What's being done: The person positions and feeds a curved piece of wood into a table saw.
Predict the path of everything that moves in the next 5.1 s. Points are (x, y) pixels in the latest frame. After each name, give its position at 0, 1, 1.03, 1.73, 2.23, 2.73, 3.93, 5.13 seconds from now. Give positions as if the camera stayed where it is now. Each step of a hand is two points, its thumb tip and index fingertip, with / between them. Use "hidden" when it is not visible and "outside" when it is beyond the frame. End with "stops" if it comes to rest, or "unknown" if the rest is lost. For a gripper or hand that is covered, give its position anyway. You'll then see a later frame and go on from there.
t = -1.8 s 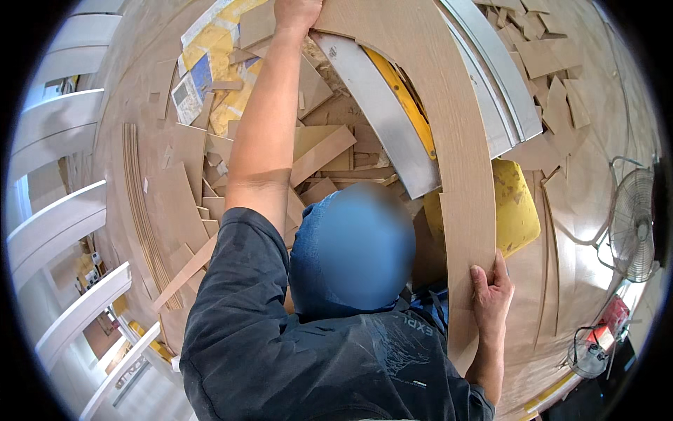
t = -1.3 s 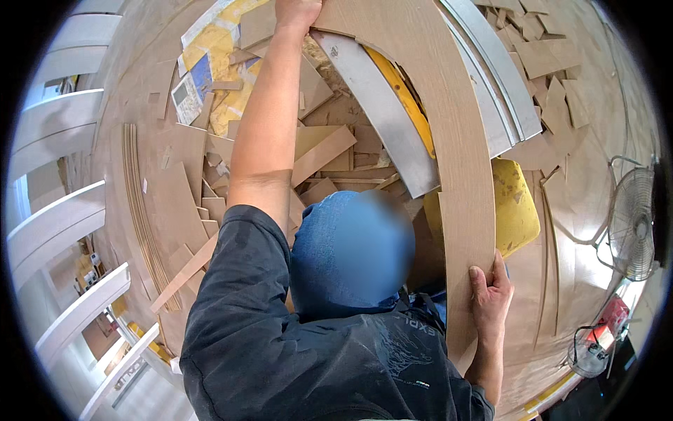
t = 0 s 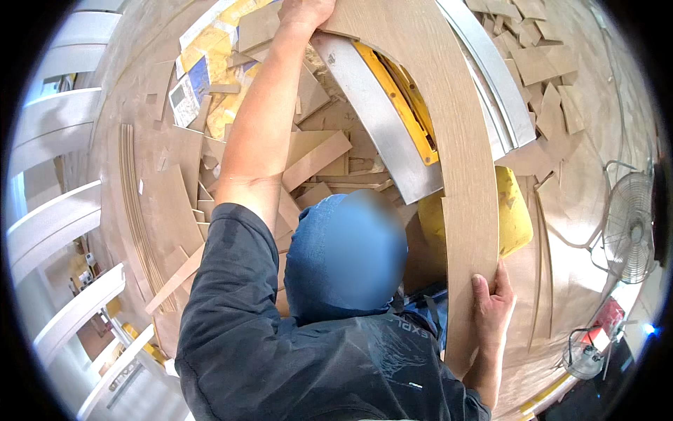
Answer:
light wood plank with curved cutout: (433, 58) (422, 36) (419, 34) (425, 35) (430, 41) (430, 45) (429, 47) (408, 22)
left hand: outside outside outside outside outside outside outside (301, 1)/(284, 13)
right hand: (476, 276)/(492, 255) (481, 289)/(490, 271) (480, 289)/(489, 272) (473, 283)/(483, 265) (470, 280)/(481, 262) (471, 281)/(484, 262) (476, 281)/(484, 263) (508, 204)/(539, 171)

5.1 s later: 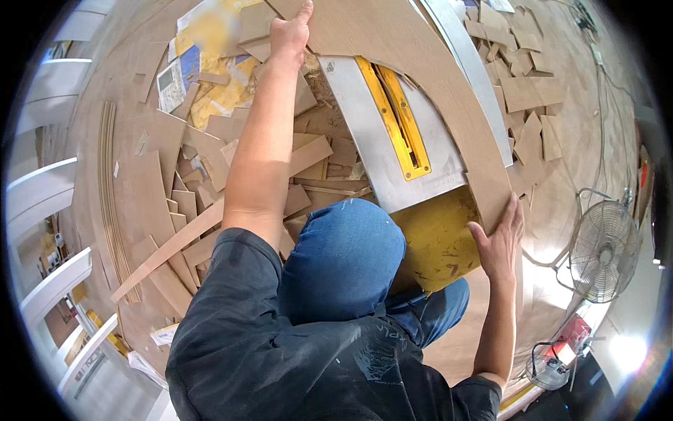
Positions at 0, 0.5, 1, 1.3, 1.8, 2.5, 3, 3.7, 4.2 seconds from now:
light wood plank with curved cutout: (410, 42) (382, 32) (354, 34) (350, 41) (353, 54) (363, 47) (350, 51) (371, 52) (382, 47)
left hand: (311, 4)/(290, 12) (290, 28)/(290, 27) (289, 59)/(290, 54) (278, 84)/(281, 77) (289, 111)/(288, 105) (305, 91)/(305, 86) (269, 111)/(269, 102) (298, 100)/(294, 92) (312, 84)/(306, 79)
right hand: (479, 222)/(513, 194) (507, 175)/(518, 162) (530, 130)/(521, 128) (519, 105)/(514, 107) (519, 95)/(512, 93) (528, 99)/(522, 96) (507, 87)/(505, 88) (525, 94)/(520, 96) (531, 101)/(524, 100)

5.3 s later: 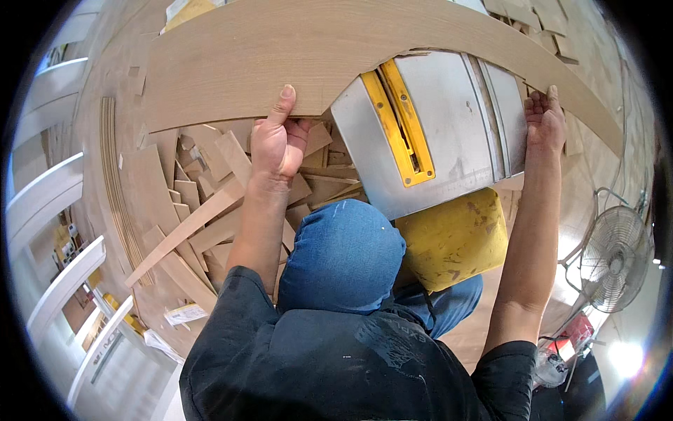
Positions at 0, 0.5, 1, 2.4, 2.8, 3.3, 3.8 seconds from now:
light wood plank with curved cutout: (371, 29) (385, 29) (368, 29) (383, 28) (381, 29) (373, 29) (379, 28)
left hand: (285, 90)/(285, 82) (299, 72)/(297, 64) (278, 94)/(278, 85) (299, 76)/(294, 69) (295, 83)/(293, 75) (286, 93)/(285, 85) (295, 88)/(290, 81)

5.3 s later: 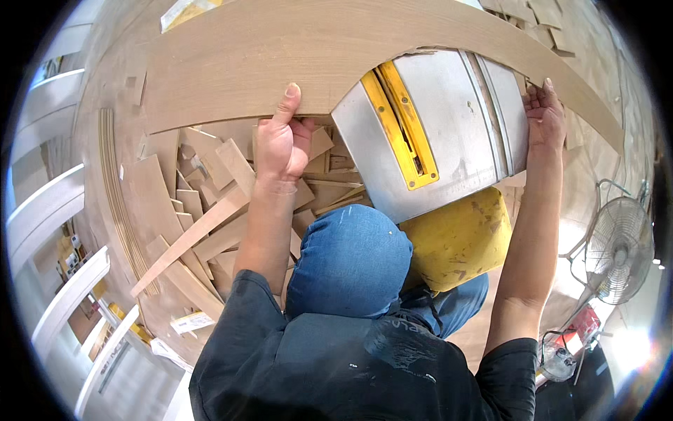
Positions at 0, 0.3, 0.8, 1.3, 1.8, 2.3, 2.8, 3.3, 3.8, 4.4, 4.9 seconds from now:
light wood plank with curved cutout: (376, 28) (370, 30) (364, 33) (356, 38) (354, 38) (366, 33) (373, 30) (371, 31) (365, 34) (354, 40) (355, 41)
left hand: (291, 89)/(287, 78) (283, 98)/(281, 90) (276, 110)/(274, 99) (260, 126)/(260, 115) (260, 130)/(260, 118) (276, 114)/(274, 104) (284, 101)/(282, 93) (283, 106)/(279, 96) (277, 112)/(277, 104) (261, 132)/(260, 119) (262, 134)/(260, 122)

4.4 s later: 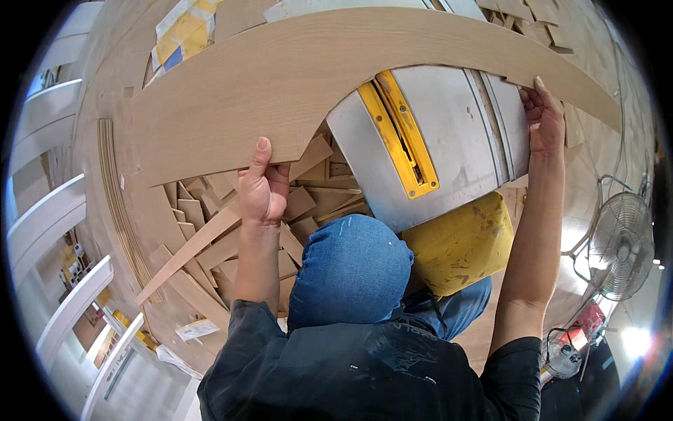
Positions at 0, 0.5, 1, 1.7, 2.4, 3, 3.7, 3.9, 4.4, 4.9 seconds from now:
light wood plank with curved cutout: (350, 46) (351, 47) (357, 43) (365, 42) (369, 42) (374, 42) (364, 42) (362, 43) (355, 44) (353, 47)
left hand: (259, 142)/(258, 129) (260, 144)/(258, 132) (269, 135)/(267, 123) (280, 121)/(279, 110) (288, 105)/(286, 96) (294, 94)/(287, 83) (278, 120)/(277, 110) (275, 124)/(275, 112) (267, 134)/(266, 121) (259, 143)/(259, 129)
right hand: (537, 80)/(529, 82) (538, 79)/(530, 81) (543, 79)/(536, 84) (551, 85)/(543, 85) (555, 89)/(548, 89) (559, 93)/(553, 93) (549, 88)/(544, 90) (548, 88)/(542, 89) (545, 86)/(540, 89) (541, 84)/(533, 85)

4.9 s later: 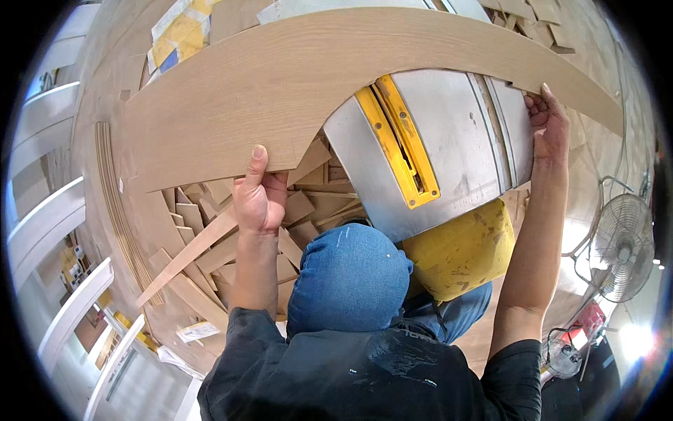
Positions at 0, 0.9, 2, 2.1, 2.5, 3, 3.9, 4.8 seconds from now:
left hand: (254, 150)/(254, 135) (261, 145)/(262, 131) (269, 137)/(267, 124) (268, 138)/(266, 124) (265, 141)/(265, 129) (260, 150)/(259, 135) (256, 155)/(255, 141) (263, 146)/(263, 132)

